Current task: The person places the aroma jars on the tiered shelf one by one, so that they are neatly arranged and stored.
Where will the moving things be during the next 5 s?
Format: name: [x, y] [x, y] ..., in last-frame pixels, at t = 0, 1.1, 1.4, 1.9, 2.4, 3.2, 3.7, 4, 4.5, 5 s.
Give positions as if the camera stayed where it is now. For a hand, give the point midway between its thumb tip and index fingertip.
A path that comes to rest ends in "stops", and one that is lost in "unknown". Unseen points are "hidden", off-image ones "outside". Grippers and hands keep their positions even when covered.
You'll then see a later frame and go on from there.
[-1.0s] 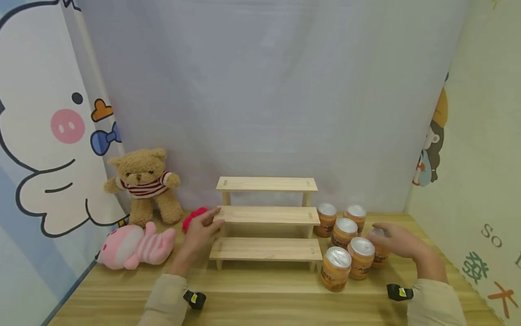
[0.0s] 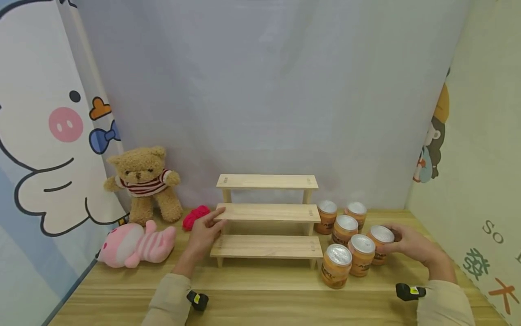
orange aroma jar with silver lid: [379, 244] [365, 210] [328, 212] [274, 189] [259, 175] [243, 167] stops
right hand: [365, 233] [358, 197] [324, 196] [271, 176] [255, 165] [242, 158] [245, 159] [257, 164] [309, 191] [352, 216]

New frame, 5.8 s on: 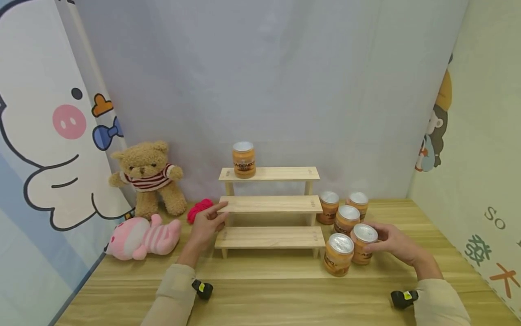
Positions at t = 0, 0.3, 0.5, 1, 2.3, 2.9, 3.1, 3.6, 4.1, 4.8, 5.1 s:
orange aroma jar with silver lid: [363, 244] [365, 245] [369, 241] [374, 217] [316, 186] [301, 169] [298, 168] [291, 163] [281, 161] stops
right hand: [351, 231] [354, 231] [359, 226] [363, 206] [308, 177] [293, 160] [290, 159] [285, 154] [274, 153] [281, 155] [290, 163]

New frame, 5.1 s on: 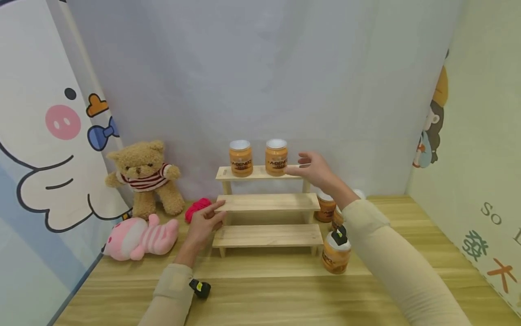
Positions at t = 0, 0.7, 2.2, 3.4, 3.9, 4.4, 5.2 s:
orange aroma jar with silver lid: [335, 254] [335, 254] [336, 249] [310, 217] [288, 201] [268, 194] [252, 190]
right hand: [288, 161] [312, 192] [325, 237] [299, 207] [277, 190] [258, 184] [248, 179]

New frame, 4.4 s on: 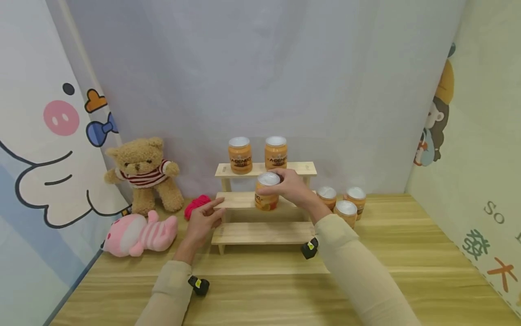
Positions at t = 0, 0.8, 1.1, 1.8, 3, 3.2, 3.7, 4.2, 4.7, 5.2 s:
orange aroma jar with silver lid: [267, 192] [251, 187] stops
orange aroma jar with silver lid: [345, 215] [345, 215] [345, 215] [345, 215] [344, 218] [343, 218] [344, 218] [346, 216] [349, 207] [335, 199]
right hand: [258, 182] [247, 177] [247, 176] [267, 176] [335, 198] [334, 199] [333, 204] [336, 203] [340, 194] [326, 189]

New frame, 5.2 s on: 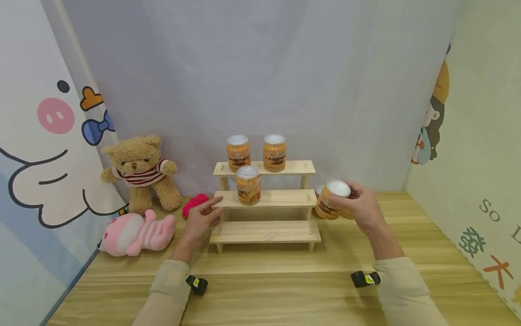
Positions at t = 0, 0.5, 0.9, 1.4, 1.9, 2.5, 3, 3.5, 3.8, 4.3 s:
orange aroma jar with silver lid: [334, 198] [315, 193] [298, 189] [287, 186] stops
right hand: [324, 188] [304, 183] [293, 177] [282, 176] [280, 175] [290, 175] [315, 173] [320, 182] [316, 183] [316, 189]

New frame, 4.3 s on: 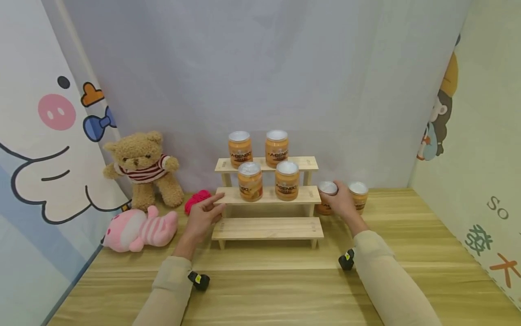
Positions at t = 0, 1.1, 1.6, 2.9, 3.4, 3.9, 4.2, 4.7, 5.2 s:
orange aroma jar with silver lid: [326, 198] [331, 192] [342, 187] [276, 218] [265, 219] [253, 218] [250, 218] [244, 217] [244, 217]
right hand: [319, 186] [320, 182] [333, 176] [269, 206] [259, 206] [248, 207] [245, 208] [240, 206] [259, 202]

